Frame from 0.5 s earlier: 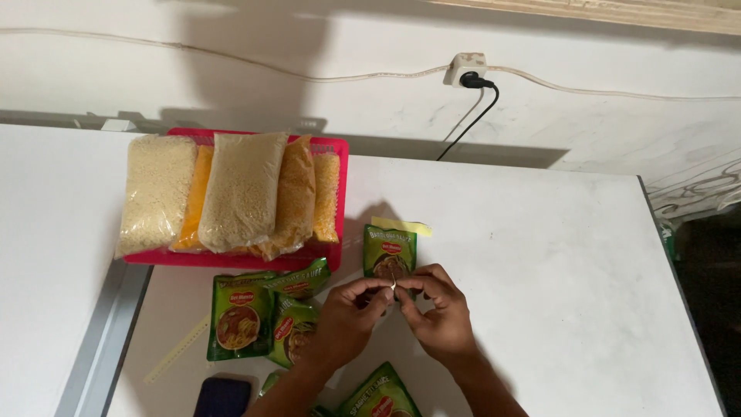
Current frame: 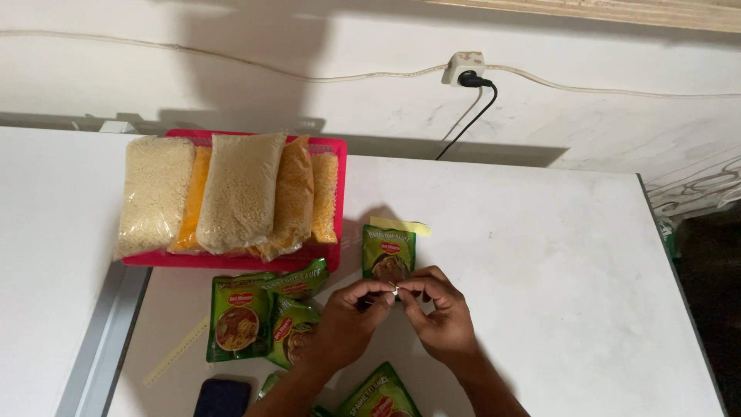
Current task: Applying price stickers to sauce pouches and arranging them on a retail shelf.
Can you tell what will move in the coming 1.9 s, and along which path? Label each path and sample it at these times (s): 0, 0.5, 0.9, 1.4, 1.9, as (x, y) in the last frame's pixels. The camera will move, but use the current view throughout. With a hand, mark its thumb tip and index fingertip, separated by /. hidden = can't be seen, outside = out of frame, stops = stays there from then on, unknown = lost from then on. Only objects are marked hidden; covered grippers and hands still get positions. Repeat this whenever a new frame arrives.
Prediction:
small pale yellow sticker backing: (394, 292) (358, 277) (352, 274) (355, 276) hidden
left hand: (389, 299)/(395, 296) (353, 286)/(351, 282) (347, 284)/(347, 280) (350, 285)/(348, 281) (355, 288)/(347, 274)
right hand: (402, 296)/(399, 287) (395, 264)/(398, 255) (382, 258)/(383, 251) (387, 261)/(385, 254) (413, 254)/(416, 251)

